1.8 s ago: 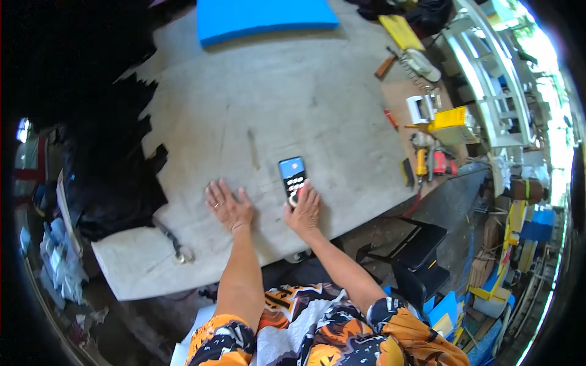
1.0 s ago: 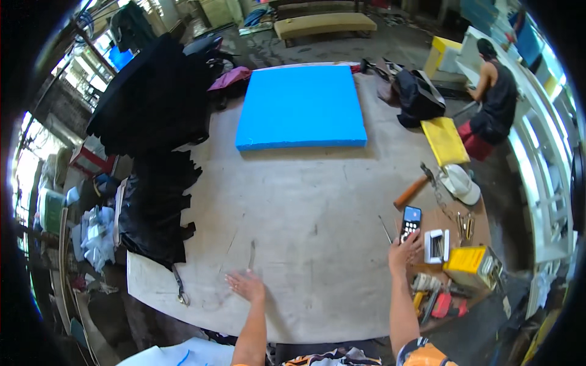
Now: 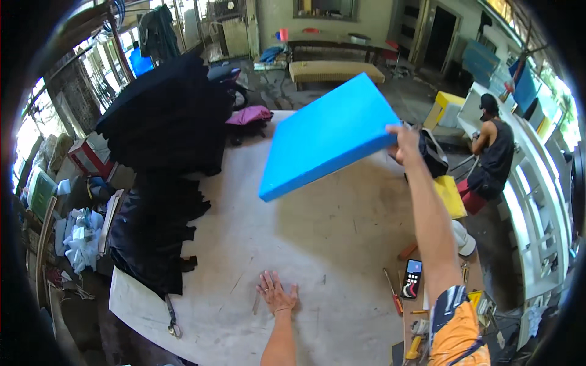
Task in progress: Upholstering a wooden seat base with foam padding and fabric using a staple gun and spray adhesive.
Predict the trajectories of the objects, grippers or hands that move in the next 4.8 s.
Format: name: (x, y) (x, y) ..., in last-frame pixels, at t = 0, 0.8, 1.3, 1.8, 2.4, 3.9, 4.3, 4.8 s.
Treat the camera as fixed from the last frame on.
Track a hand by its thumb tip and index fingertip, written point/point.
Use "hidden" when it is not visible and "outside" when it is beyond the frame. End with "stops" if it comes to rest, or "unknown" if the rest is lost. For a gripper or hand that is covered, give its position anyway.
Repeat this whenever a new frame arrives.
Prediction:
plywood seat base with blue foam: (328, 134) (301, 224) (293, 229) (283, 270) (327, 167) stops
metal scissors: (171, 318) (171, 318) (171, 318) (171, 318) (171, 318) (171, 318) (173, 311) (144, 311)
left hand: (291, 284)/(275, 273) (227, 264)/(237, 269) (235, 284)/(237, 283) (203, 318)/(205, 316) outside (210, 253)/(202, 249) (184, 312)/(175, 309) (152, 309)/(146, 306)
right hand: (388, 122)/(387, 126) (270, 344)/(273, 330) (366, 264)/(377, 252) (342, 321)/(362, 313) (417, 299)/(418, 300) (395, 250)/(398, 252) (383, 307)/(392, 298) (172, 282)/(169, 278)

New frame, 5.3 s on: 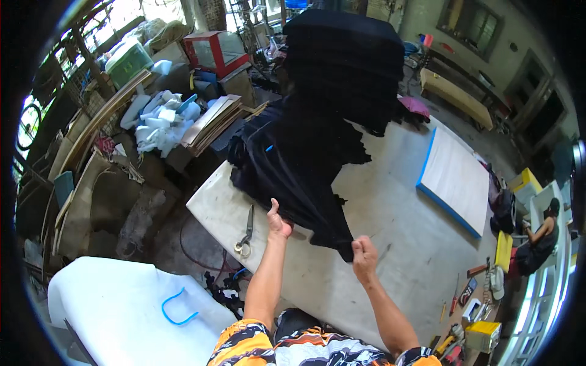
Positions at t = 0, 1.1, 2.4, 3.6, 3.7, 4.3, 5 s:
square black fabric sheet: (302, 197) (388, 297) (481, 249) (387, 272) (387, 271) (451, 246) (443, 270)
left hand: (275, 198)/(289, 196) (381, 310)/(378, 312) (396, 161)/(389, 153) (280, 281)/(283, 278) (284, 277)/(285, 276) (348, 158)/(356, 165) (322, 209)/(324, 212)
right hand: (354, 246)/(353, 249) (382, 298)/(376, 287) (569, 220)/(567, 219) (400, 357)/(404, 353) (401, 355)/(405, 354) (505, 273)/(504, 271) (487, 324)/(484, 321)

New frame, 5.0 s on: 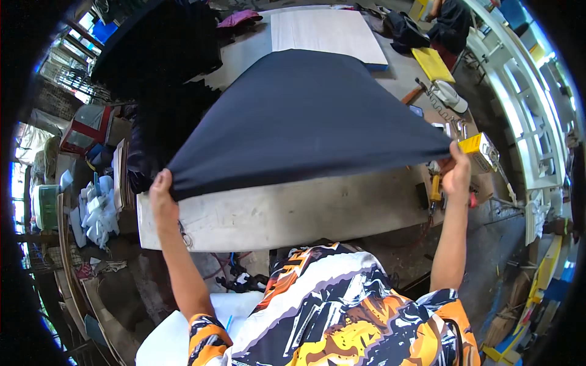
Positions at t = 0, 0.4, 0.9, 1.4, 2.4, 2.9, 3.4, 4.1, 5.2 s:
plywood seat base with blue foam: (326, 33) (326, 33) (326, 33) (326, 33) (326, 33) (326, 33) (344, 29) (455, 9) (462, 353)
square black fabric sheet: (307, 124) (305, 138) (307, 159) (308, 163) (302, 154) (304, 151) (313, 157) stops
left hand: (168, 171)/(176, 170) (221, 207)/(224, 210) (223, 229)/(224, 233) (226, 235)/(226, 238) (219, 116)/(212, 117) (216, 108)/(211, 110) (267, 56)/(269, 61) outside (391, 340)/(408, 325)
right hand: (454, 142)/(448, 141) (399, 191)/(400, 190) (406, 212)/(409, 211) (402, 222)/(403, 223) (371, 95)/(377, 97) (381, 95)/(384, 98) (383, 66)/(383, 73) (460, 132)/(458, 128) (388, 352)/(391, 348)

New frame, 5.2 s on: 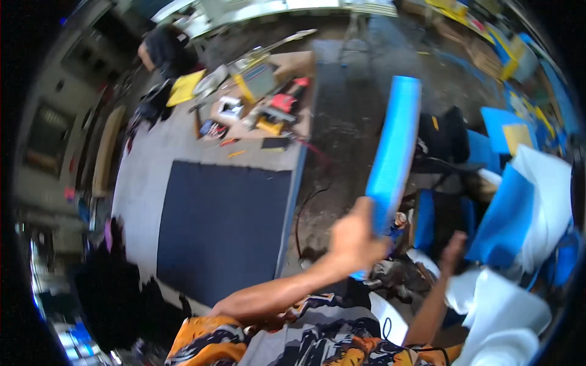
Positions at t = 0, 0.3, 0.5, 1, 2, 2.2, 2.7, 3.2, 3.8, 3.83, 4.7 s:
plywood seat base with blue foam: (391, 165) (453, 210) (409, 212) (446, 276) (449, 281) (457, 275) (458, 316) (372, 196) (212, 231) (213, 232) (219, 238)
left hand: (378, 239)/(370, 211) (432, 277)/(434, 252) (410, 269)/(409, 247) (380, 359)/(394, 348) (476, 243)/(482, 217) outside/(500, 355) (437, 217)/(438, 205) (288, 303)/(247, 271) (213, 290)/(208, 289) (214, 291)/(210, 289) (221, 296)/(218, 294)
right hand: (432, 224)/(431, 218) (443, 244)/(443, 238) (445, 253)/(445, 247) (449, 287)/(450, 282) (434, 308)/(433, 304) (431, 312)/(430, 308) (429, 317)/(427, 312) (428, 193)/(424, 190) (225, 172)/(231, 156) (226, 173)/(232, 158) (240, 181)/(237, 176)

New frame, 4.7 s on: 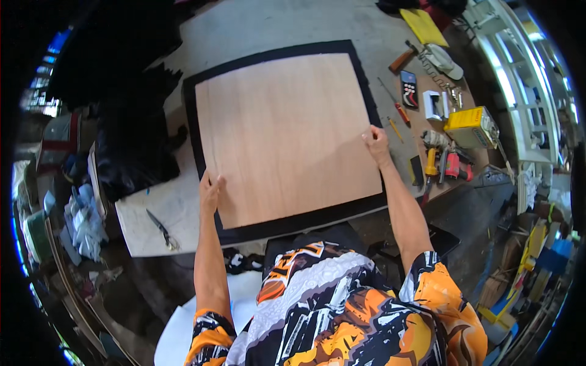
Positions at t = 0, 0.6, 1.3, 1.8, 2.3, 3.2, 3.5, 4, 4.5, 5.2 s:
square black fabric sheet: (298, 221) (298, 221) (298, 221) (298, 221) (298, 221) (306, 204) (300, 212) (302, 222) (304, 224) (305, 217)
left hand: (221, 178)/(219, 169) (224, 180)/(217, 168) (221, 179)/(217, 169) (220, 177)/(215, 168) (216, 177)/(214, 169) (306, 220)/(307, 215) (309, 232)/(311, 231) (305, 236)/(306, 236) (221, 234)/(214, 240) (217, 232)/(213, 231)
right hand: (363, 138)/(365, 129) (366, 138)/(368, 128) (363, 136)/(366, 126) (364, 134)/(364, 125) (362, 138)/(360, 127) (332, 219)/(330, 215) (309, 185)/(309, 182) (299, 188)/(300, 184) (403, 186)/(414, 172) (403, 193)/(406, 195)

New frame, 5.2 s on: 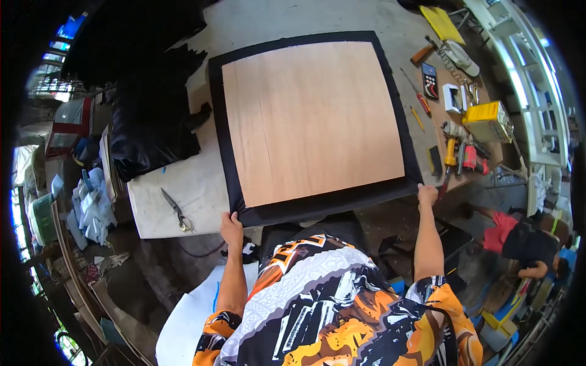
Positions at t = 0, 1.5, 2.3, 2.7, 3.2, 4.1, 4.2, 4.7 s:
square black fabric sheet: (325, 203) (332, 183) (330, 184) (329, 183) (337, 182) (334, 186) (335, 187) (340, 185)
yellow and silver pneumatic staple gun: (451, 144) (451, 144) (452, 144) (360, 196) (394, 200) (432, 155) stops
yellow pencil: (418, 119) (418, 119) (418, 119) (418, 119) (418, 119) (391, 115) (354, 130) (319, 146)
left hand: (234, 215)/(230, 214) (320, 169)/(321, 170) (318, 166)/(318, 164) (323, 167)/(322, 165) (325, 165)/(325, 162) (320, 168)/(318, 169) (321, 170)/(319, 170) (327, 168)/(324, 168)
right hand: (421, 184)/(424, 187) (326, 150)/(327, 145) (442, 144)/(452, 149) (352, 207)/(357, 191) (385, 208)/(391, 214) (384, 122)/(380, 121) (351, 135)/(344, 131) (328, 153)/(328, 154)

